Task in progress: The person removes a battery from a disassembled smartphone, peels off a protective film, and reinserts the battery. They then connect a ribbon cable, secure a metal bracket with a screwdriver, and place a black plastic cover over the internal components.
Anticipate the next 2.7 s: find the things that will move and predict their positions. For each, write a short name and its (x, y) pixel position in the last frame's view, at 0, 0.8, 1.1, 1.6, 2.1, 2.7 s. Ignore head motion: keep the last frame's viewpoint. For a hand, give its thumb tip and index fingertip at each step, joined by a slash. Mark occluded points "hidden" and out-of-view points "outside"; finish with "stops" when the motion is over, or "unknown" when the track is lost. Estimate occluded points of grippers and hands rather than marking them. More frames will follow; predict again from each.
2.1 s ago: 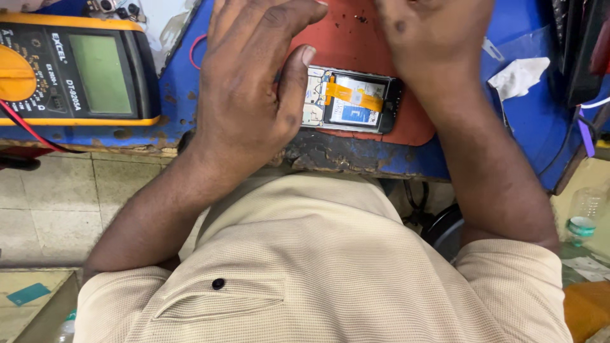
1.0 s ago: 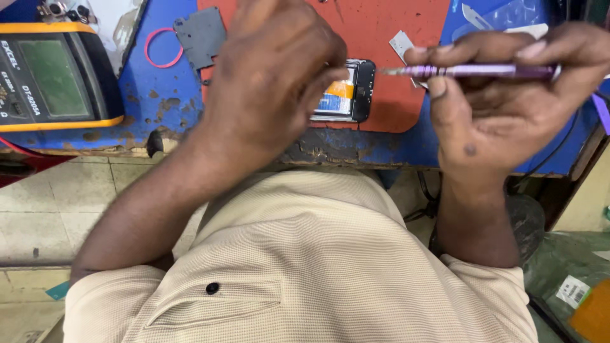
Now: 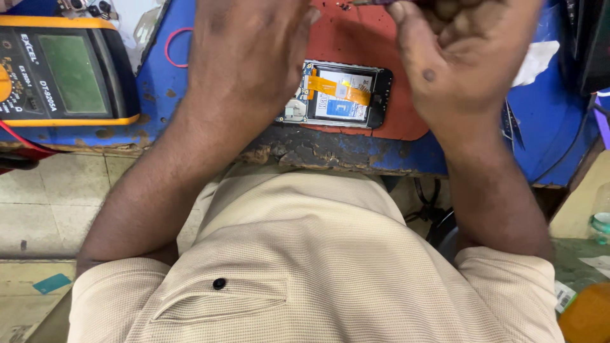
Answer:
purple precision screwdriver: (379, 2) (470, 34) (471, 32) (481, 59) (474, 69) (433, 118)
right hand: (401, 13)/outside (441, 23)/outside (441, 29)/(524, 10) (447, 56)/(523, 50) (444, 69)/(524, 60) (408, 113)/(451, 104)

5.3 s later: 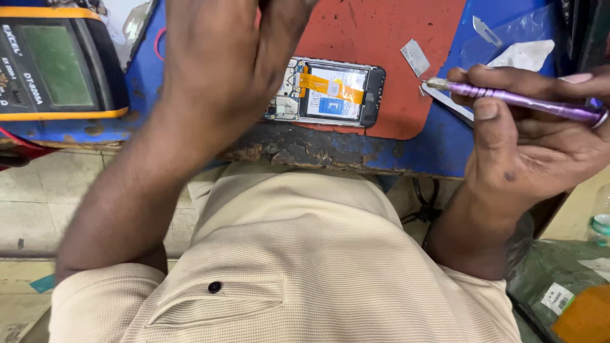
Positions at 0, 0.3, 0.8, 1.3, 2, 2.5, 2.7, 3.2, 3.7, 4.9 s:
purple precision screwdriver: (515, 99) (501, 127) (460, 140) (462, 135) (436, 89) (448, 82) (430, 83) (425, 84) (436, 60) (452, 119)
black plastic cover plate: (218, 44) (218, 44) (218, 44) (218, 44) (218, 44) (218, 44) (218, 44) (218, 44) (218, 44) (231, 56)
left hand: outside/(290, 12) (363, 84)/(352, 80) (372, 105)/(354, 97) (368, 155)/(373, 74) (342, 130)/(344, 81) (344, 130)/(344, 81) (340, 129)/(344, 81) (340, 132)/(346, 82) (342, 132)/(347, 75) (223, 106)/(206, 41)
right hand: (473, 87)/(554, 70) (478, 114)/(573, 110) (431, 129)/(510, 138) (437, 121)/(502, 127) (420, 80)/(461, 76) (406, 73)/(437, 69) (398, 64)/(443, 50) (395, 75)/(414, 66) (406, 63)/(442, 26) (388, 109)/(428, 62)

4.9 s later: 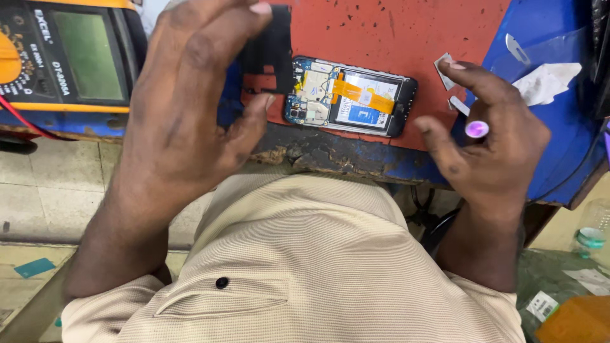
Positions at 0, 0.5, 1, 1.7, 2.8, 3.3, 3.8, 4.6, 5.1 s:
purple precision screwdriver: (476, 129) (418, 140) (441, 148) (471, 90) (404, 168) (357, 172) (363, 171) (371, 166) (377, 156)
black plastic cover plate: (266, 50) (278, 76) (266, 70) (277, 82) (324, 100) (319, 97) (323, 101) (334, 95) (336, 98)
left hand: (247, 100)/(248, 33) (279, 117)/(264, 53) (258, 109)/(242, 50) (271, 122)/(252, 58) (305, 133)/(319, 61) (291, 127)/(300, 54) (299, 131)/(310, 58) (302, 132)/(327, 92) (304, 131)/(325, 95)
right hand: (409, 114)/(458, 70) (368, 134)/(401, 74) (399, 104)/(403, 90) (465, 70)/(447, 51) (374, 108)/(366, 96) (342, 140)/(322, 117) (339, 145)/(327, 120) (358, 127)/(348, 109) (345, 127)/(356, 104)

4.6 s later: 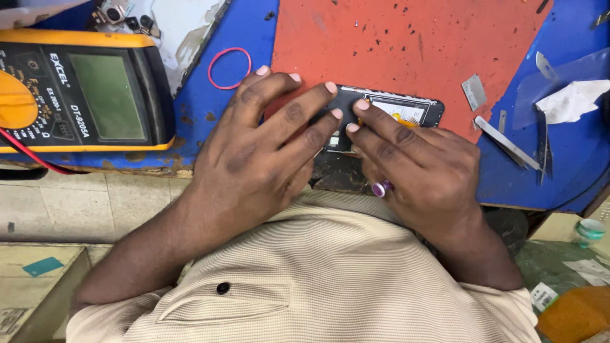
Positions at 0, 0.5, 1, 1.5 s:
purple precision screwdriver: (381, 189) (388, 180) (395, 169) (533, 89)
black plastic cover plate: (341, 112) (343, 115) (328, 112) (328, 114)
left hand: (310, 152)/(336, 116) (312, 152)/(334, 118) (324, 153)/(338, 121) (329, 151)/(331, 136)
right hand: (366, 147)/(357, 132) (354, 148)/(366, 128) (354, 143)/(387, 108) (491, 103)/(561, 87)

